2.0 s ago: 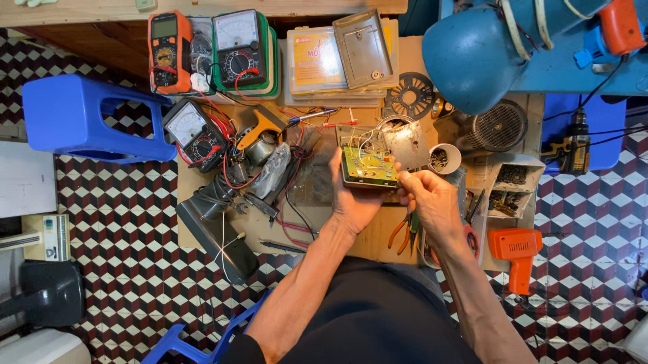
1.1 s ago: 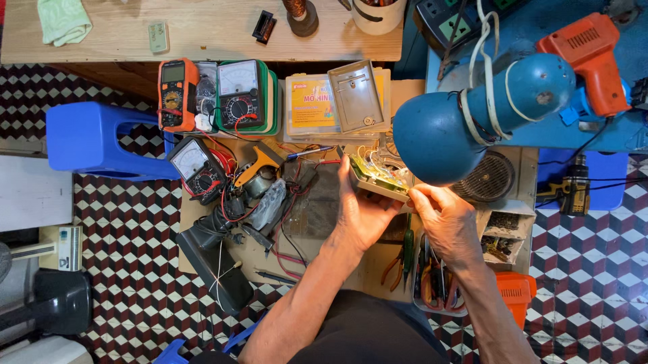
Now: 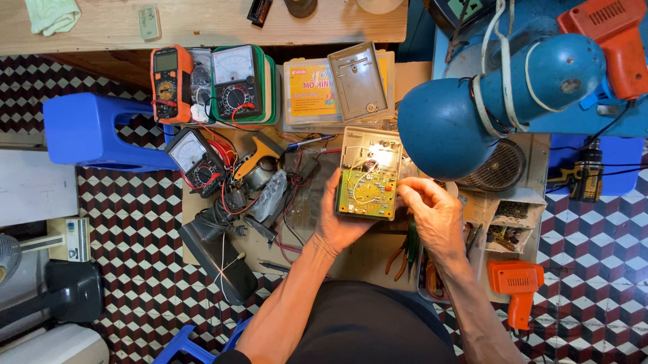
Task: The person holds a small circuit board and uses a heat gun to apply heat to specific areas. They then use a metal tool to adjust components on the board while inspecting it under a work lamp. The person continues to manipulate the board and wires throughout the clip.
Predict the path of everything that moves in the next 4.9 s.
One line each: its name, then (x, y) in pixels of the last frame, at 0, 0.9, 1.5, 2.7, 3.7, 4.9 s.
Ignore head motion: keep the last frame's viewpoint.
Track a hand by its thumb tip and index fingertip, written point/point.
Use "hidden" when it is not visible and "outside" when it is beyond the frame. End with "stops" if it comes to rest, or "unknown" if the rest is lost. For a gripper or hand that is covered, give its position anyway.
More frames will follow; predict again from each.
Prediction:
small green and yellow circuit board: (367, 194) (389, 195) (366, 194) (392, 194) (383, 194) (388, 188)
open beige multimeter housing: (370, 170) (388, 173) (376, 176) (406, 185) (397, 178) (398, 173)
thin metal tool with loop handle: (441, 251) (441, 251) (441, 251) (447, 243) (454, 216) (426, 191)
left hand: (336, 169)/(374, 163) (358, 181)/(367, 160) (374, 193)/(349, 155) (398, 214)/(384, 149) (395, 216)/(367, 178) (401, 206)/(369, 165)
right hand: (405, 191)/(400, 185) (421, 180)/(411, 165) (397, 190)/(394, 177) (442, 264)/(450, 265) (420, 201)/(423, 198) (400, 190)/(405, 189)

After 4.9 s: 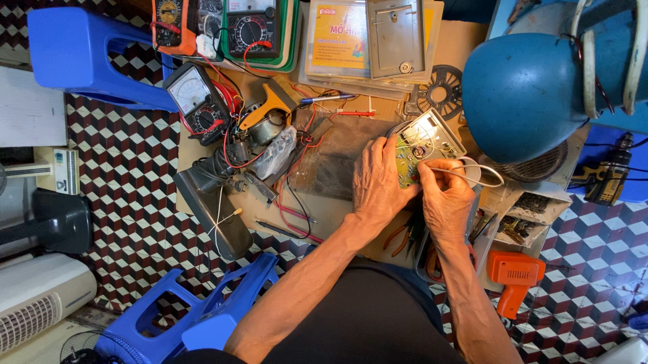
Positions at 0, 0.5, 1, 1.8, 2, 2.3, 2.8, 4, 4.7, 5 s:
small green and yellow circuit board: (408, 162) (409, 163) (409, 164) (411, 163) (409, 164) (394, 165) (364, 145) (422, 132) stops
thin metal tool with loop handle: (466, 171) (463, 174) (467, 176) (490, 189) (487, 190) (497, 220) (493, 248) (516, 186) (508, 181) (507, 181)
left hand: (419, 184)/(392, 133) (416, 184)/(393, 135) (418, 186)/(393, 135) (415, 183)/(395, 134) (416, 184)/(394, 129) (406, 191)/(383, 132) (326, 127)/(389, 129) (386, 105)/(445, 118) (385, 106)/(441, 118) (386, 108)/(435, 113)
right hand: (422, 166)/(428, 166) (423, 167)/(429, 166) (425, 168)/(430, 168) (446, 171)/(443, 168) (451, 177)/(441, 174) (464, 205)/(452, 201) (451, 220)/(445, 213) (464, 167)/(471, 163) (460, 163)/(464, 158) (457, 160)/(462, 152)

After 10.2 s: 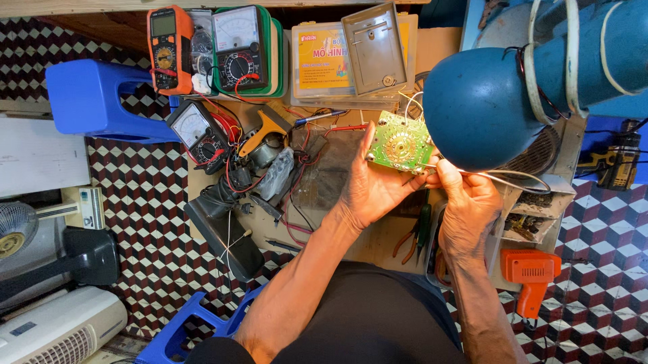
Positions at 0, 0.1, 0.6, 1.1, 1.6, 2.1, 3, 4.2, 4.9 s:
thin metal tool with loop handle: (490, 175) (491, 175) (476, 187) (478, 184) (479, 184) (483, 182) stops
left hand: (365, 125)/(415, 126) (366, 125)/(416, 129) (364, 131)/(408, 125) (362, 133)/(407, 127) (359, 135)/(410, 131) (358, 134)/(408, 128) (355, 135)/(407, 129) (357, 137)/(402, 133) (361, 134)/(411, 130)
right hand: (444, 163)/(444, 157) (443, 164)/(442, 156) (429, 169)/(434, 162) (430, 168)/(436, 164) stops

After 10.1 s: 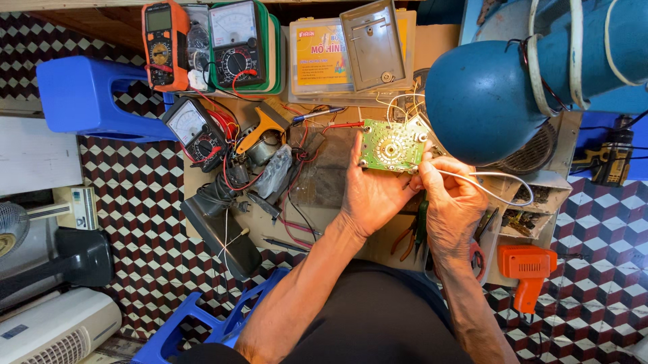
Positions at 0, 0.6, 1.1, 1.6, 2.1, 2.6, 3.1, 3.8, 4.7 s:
small green and yellow circuit board: (392, 146) (395, 145) (393, 145) (394, 146) (394, 147) (393, 147) (392, 147) (410, 158) (432, 179)
thin metal tool with loop handle: (476, 179) (486, 181) (479, 182) (486, 185) (483, 184) (483, 183) (489, 198) (459, 186) (468, 164)
left hand: (356, 135)/(404, 127) (357, 131)/(412, 129) (355, 133)/(405, 125) (357, 132)/(412, 128) (357, 133)/(411, 128) (356, 133)/(411, 129) (356, 134)/(405, 130) (407, 164)/(396, 134) (452, 215)/(397, 140)
right hand: (425, 165)/(427, 162) (438, 165)/(442, 162) (430, 167)/(433, 163) (439, 166)/(443, 162) (437, 168)/(442, 163) (435, 167)/(439, 164) (460, 186)/(439, 179) (442, 184)/(423, 175) (452, 184)/(430, 162)

